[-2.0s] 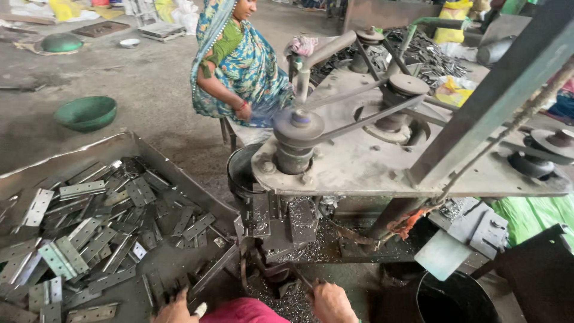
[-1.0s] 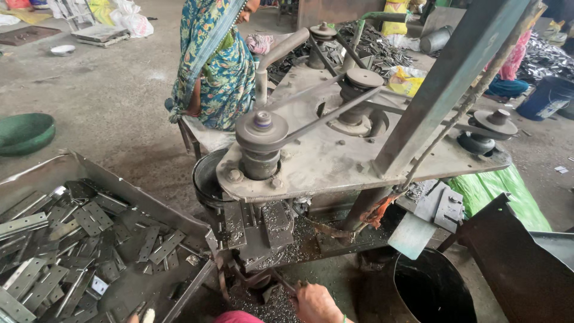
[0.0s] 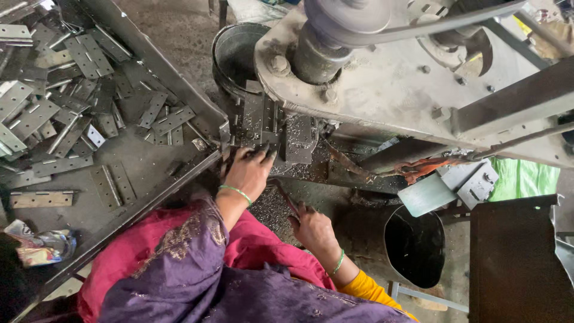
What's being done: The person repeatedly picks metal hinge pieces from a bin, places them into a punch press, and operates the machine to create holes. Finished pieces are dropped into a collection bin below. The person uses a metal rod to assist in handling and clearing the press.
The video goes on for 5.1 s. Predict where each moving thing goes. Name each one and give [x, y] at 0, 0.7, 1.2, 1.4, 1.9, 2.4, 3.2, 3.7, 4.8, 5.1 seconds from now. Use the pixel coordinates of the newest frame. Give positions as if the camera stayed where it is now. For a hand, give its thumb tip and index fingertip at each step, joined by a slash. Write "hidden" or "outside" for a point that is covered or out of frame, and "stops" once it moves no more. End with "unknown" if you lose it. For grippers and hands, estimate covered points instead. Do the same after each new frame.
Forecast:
metal hinge: [264, 149] [272, 142] [274, 139] [274, 137] [274, 136] [273, 122] [272, 118] [274, 115] [274, 126] [271, 161]
left hand: [263, 166]/[272, 155] [269, 171]/[266, 156] [272, 159]/[273, 162] [273, 157]/[270, 161] [270, 160]/[270, 161] [274, 146]/[274, 141] [264, 143]/[268, 138] [265, 138]/[271, 131] [265, 151]/[268, 145] [253, 188]/[267, 157]
right hand: [290, 218]/[303, 203] [291, 217]/[301, 206] [296, 213]/[304, 208] [294, 226]/[299, 215] [294, 225]/[300, 213] [295, 228]/[298, 220] [298, 224]/[302, 214] [300, 221]/[304, 212] [304, 217]/[305, 209] [304, 221]/[305, 214]

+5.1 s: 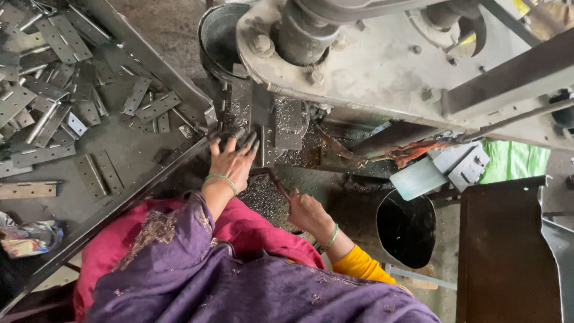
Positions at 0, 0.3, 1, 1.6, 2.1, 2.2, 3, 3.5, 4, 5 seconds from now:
metal hinge: [261, 146] [261, 156] [259, 149] [257, 133] [262, 132] [263, 133] [265, 127] [265, 124] stops
left hand: [243, 174]/[257, 143] [246, 168]/[256, 150] [263, 156]/[254, 149] [252, 146]/[254, 133] [267, 163]/[266, 134] [263, 163]/[259, 140] [259, 148]/[263, 149] [260, 145]/[263, 146] [262, 141]/[266, 143] [260, 150]/[263, 146]
right hand: [296, 207]/[297, 199] [297, 210]/[297, 198] [295, 201]/[294, 193] [296, 203]/[295, 195] [292, 206]/[294, 196] [287, 207]/[291, 196] [284, 216]/[290, 205] stops

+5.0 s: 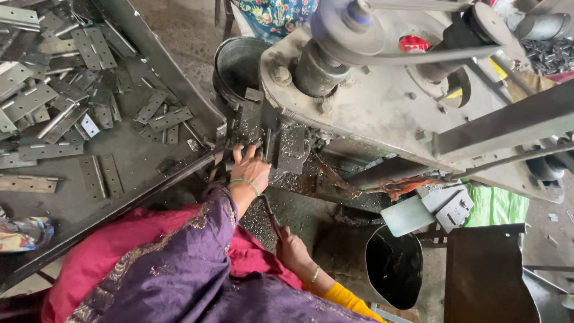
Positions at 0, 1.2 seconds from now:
metal hinge: [267, 146] [273, 126]
left hand: [260, 171]/[263, 169] [263, 138]/[268, 136]

